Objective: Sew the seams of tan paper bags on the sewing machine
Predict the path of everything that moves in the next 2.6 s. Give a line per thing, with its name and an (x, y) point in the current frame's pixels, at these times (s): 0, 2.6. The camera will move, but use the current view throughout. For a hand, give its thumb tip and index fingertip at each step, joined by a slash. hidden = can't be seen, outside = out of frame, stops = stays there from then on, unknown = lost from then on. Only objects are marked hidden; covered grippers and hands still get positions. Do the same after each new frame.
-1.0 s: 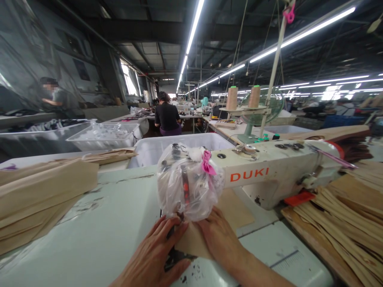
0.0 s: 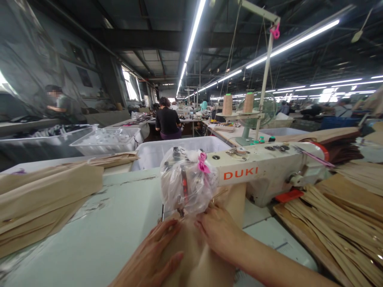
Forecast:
tan bag panel with zipper: (211, 243) (225, 282)
left hand: (177, 256)/(181, 226) outside/(151, 263)
right hand: (197, 226)/(196, 225) (305, 169)/(308, 161)

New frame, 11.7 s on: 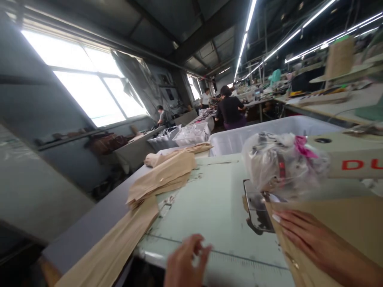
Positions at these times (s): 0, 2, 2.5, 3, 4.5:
tan bag panel with zipper: (335, 239) (368, 261) outside outside outside
plain tan bag panel: (111, 249) hidden (263, 218) (253, 220) (246, 226)
right hand: (285, 231)/(271, 217) (285, 235)/(271, 218) (292, 245)/(277, 222) (299, 257)/(277, 229) (298, 244)/(280, 229)

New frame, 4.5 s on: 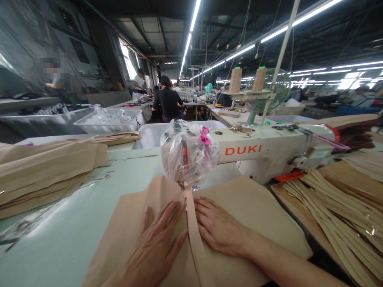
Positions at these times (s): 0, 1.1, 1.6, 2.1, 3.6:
tan bag panel with zipper: (245, 227) (239, 207) (241, 223) (247, 231) (246, 228)
plain tan bag panel: (138, 235) (146, 210) (144, 229) (140, 272) (139, 281)
left hand: (182, 233)/(185, 206) (182, 221)/(187, 196) unknown
right hand: (196, 226)/(185, 217) (190, 202)/(183, 193) outside outside (207, 283)/(204, 286)

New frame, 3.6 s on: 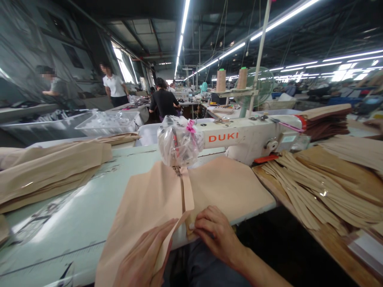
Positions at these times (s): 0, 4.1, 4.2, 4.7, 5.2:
tan bag panel with zipper: (224, 194) (214, 172) (214, 171) (212, 166) (211, 163)
plain tan bag panel: (147, 219) (151, 189) (152, 188) (149, 180) (148, 173)
left hand: (164, 251)/(177, 225) (176, 206)/(183, 195) (175, 204)/(183, 193) (180, 202)/(183, 182) (183, 199)/(183, 175)
right hand: (195, 229)/(193, 232) (189, 174)/(185, 169) (190, 176)/(186, 171) stops

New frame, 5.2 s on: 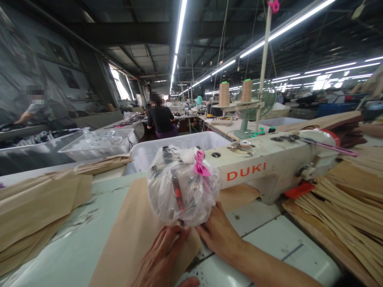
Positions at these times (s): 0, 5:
tan bag panel with zipper: (227, 201) (233, 209)
plain tan bag panel: (136, 235) (168, 226)
left hand: (193, 277)/(191, 231) (178, 253)/(181, 239)

